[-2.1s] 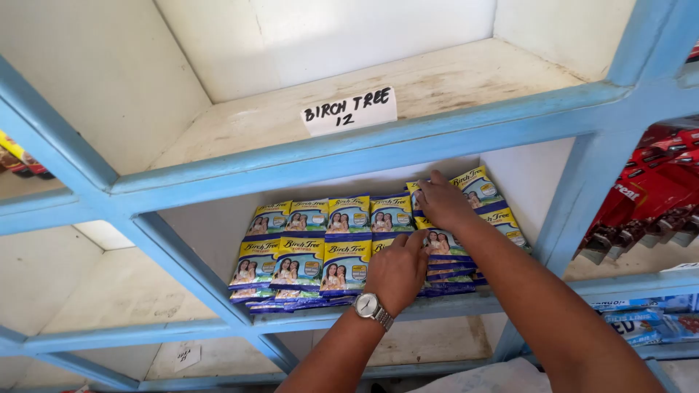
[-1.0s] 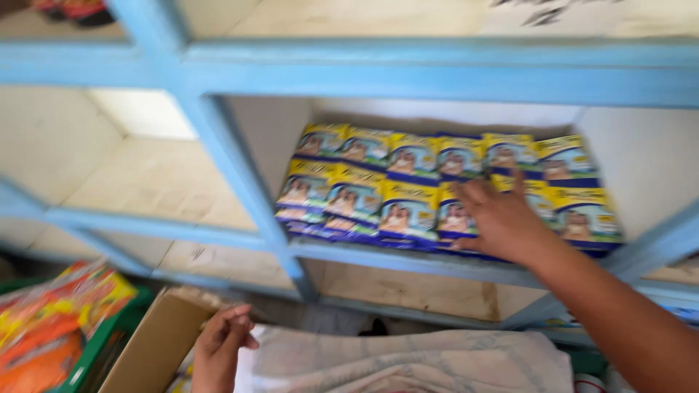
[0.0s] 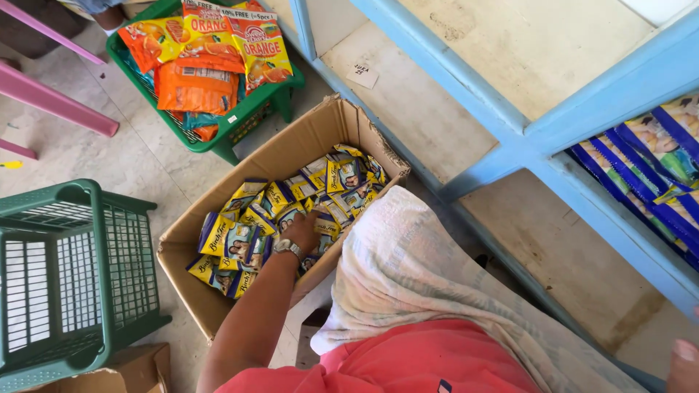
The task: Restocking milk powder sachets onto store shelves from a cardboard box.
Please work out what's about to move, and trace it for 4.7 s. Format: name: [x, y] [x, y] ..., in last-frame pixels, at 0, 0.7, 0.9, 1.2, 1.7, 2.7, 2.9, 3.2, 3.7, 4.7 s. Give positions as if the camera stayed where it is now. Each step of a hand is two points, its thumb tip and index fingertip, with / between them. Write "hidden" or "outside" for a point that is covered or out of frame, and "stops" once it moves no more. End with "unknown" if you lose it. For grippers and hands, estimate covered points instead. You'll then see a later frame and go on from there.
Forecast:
yellow Birch Tree twin sachet: hidden hidden [323, 214] [390, 201] [487, 263] [562, 317] [576, 317] [583, 340] [677, 326] outside
left hand: [317, 235]/[316, 212] [320, 225]/[316, 221] [316, 212]/[313, 211] [361, 215]/[377, 194] [453, 280]/[472, 249] [572, 293]/[571, 288] [578, 297]/[583, 294] [584, 297]/[593, 297] [582, 329]/[597, 316] outside
right hand: [635, 342]/[661, 324] [530, 340]/[531, 320] [521, 334]/[519, 310] [485, 267]/[464, 260] [501, 272]/[498, 252] [572, 322]/[573, 301] [581, 331]/[581, 311] [605, 343]/[603, 322] outside outside

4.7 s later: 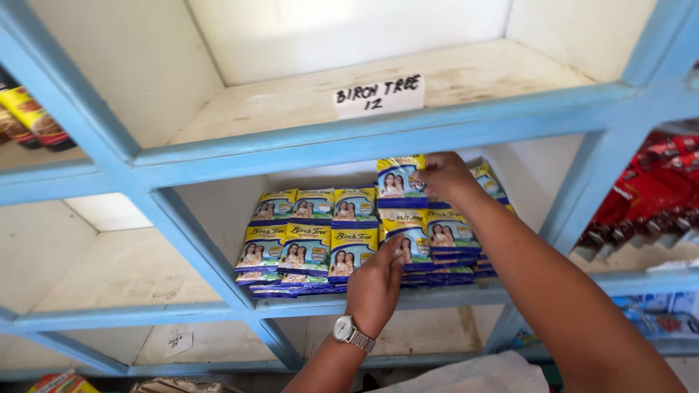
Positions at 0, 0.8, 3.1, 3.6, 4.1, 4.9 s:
yellow Birch Tree twin sachet: [403, 204] [400, 213] hidden hidden hidden [431, 225]
left hand: [399, 256]/[398, 235] [403, 258]/[402, 237] outside outside outside outside
right hand: [412, 172]/[413, 173] [395, 186]/[398, 171] unknown

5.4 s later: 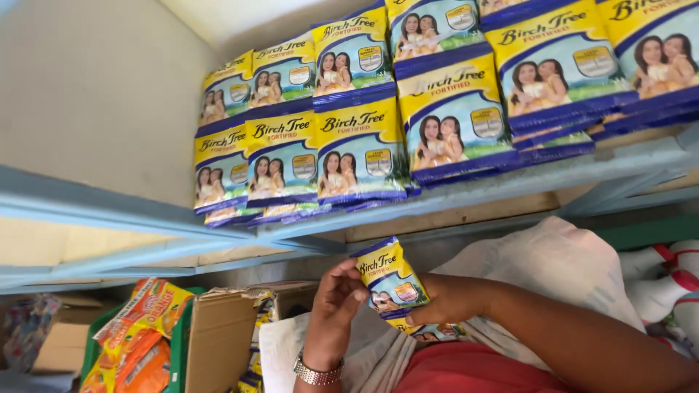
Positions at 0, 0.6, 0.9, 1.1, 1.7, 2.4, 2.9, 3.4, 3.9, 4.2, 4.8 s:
yellow Birch Tree twin sachet: [395, 297] [382, 292] [395, 296] [397, 289] [394, 286] [399, 304] [388, 297] [405, 267] [440, 176] [518, 24] outside
left hand: [361, 293]/[352, 263] [381, 293]/[372, 288] [386, 293]/[376, 287] [391, 300]/[385, 284] [382, 295]/[382, 280] [374, 302]/[379, 295] [362, 300]/[371, 291] [390, 301]/[386, 278] [395, 242]/[383, 208] [471, 167]/[481, 132] [566, 20]/outside
right hand: [406, 323]/[385, 310] [402, 301]/[403, 289] [413, 280]/[411, 282] [420, 273]/[412, 270] [414, 290]/[401, 265] [412, 303]/[403, 290] [414, 290]/[403, 282] [430, 258]/[421, 238] [490, 133]/[477, 118] outside outside

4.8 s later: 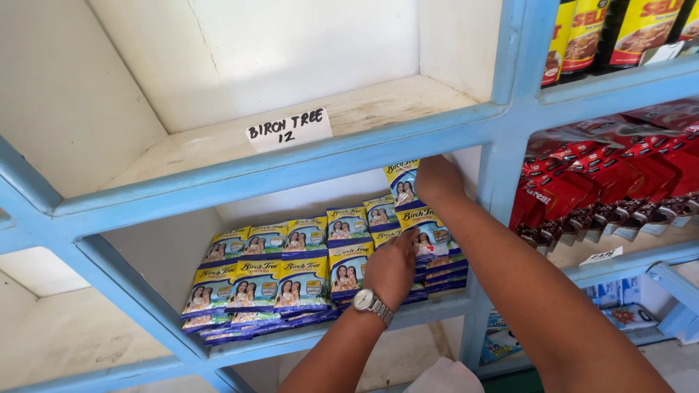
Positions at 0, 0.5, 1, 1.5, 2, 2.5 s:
yellow Birch Tree twin sachet: [349, 241] [349, 241] [349, 241] [349, 241] [349, 241] [333, 276]
yellow Birch Tree twin sachet: [416, 207] [410, 214] [416, 228] [413, 232] [436, 227] [420, 244]
left hand: [413, 249]/[416, 231] [416, 250]/[419, 243] [409, 271]/[418, 255] [351, 353]/[366, 337] outside/[333, 387] outside
right hand: [424, 172]/[426, 163] [420, 176]/[424, 170] [387, 216]/[399, 199] [398, 221]/[410, 214] [402, 233]/[409, 215] [324, 286]/[341, 255]

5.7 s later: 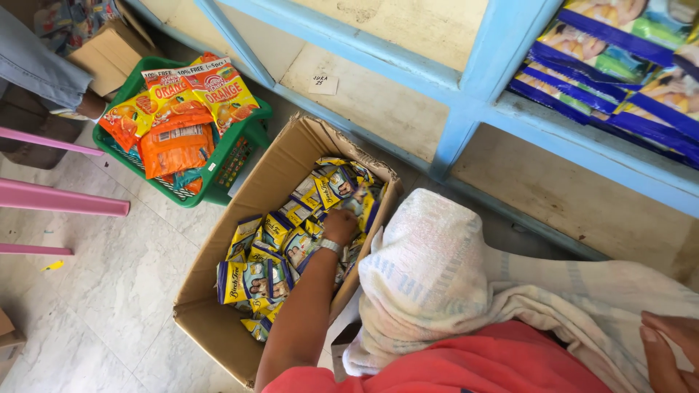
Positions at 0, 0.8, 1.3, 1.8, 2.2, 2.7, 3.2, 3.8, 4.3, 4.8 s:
yellow Birch Tree twin sachet: hidden [438, 215] [665, 296] [614, 292] [597, 289] [587, 248] outside [638, 306] [642, 317] [655, 287]
left hand: [353, 218]/[354, 219] [388, 213]/[405, 208] [630, 306]/[663, 257] [611, 280]/[617, 263] [593, 263]/[585, 261] [509, 201]/[515, 197] [613, 319]/[641, 274] [609, 297]/[612, 275] [613, 304]/[615, 289] [611, 281]/[619, 262]
right hand: [648, 333]/[650, 329] [463, 263]/[455, 231] [673, 270]/[644, 249] [630, 266]/[592, 268] [627, 277]/[589, 281] [610, 296]/[606, 287] outside [696, 303]/[682, 285] [681, 304]/[669, 297] [695, 296]/[682, 291]

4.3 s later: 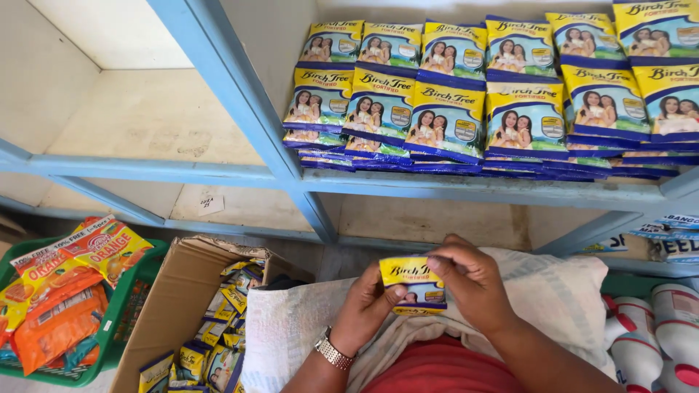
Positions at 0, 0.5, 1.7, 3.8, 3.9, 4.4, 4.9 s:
yellow Birch Tree twin sachet: [414, 288] [403, 263] [300, 30] hidden hidden [290, 50] [290, 50]
yellow Birch Tree twin sachet: hidden hidden hidden hidden [202, 335] [261, 239] [383, 221]
left hand: [402, 288]/[403, 277] [394, 273]/[395, 258] [260, 102]/[257, 97] [216, 358]/[217, 349] [194, 341]/[186, 335] [247, 245]/[232, 245] [370, 226]/[362, 211]
right hand: [429, 269]/[424, 267] [425, 261]/[421, 261] outside unknown

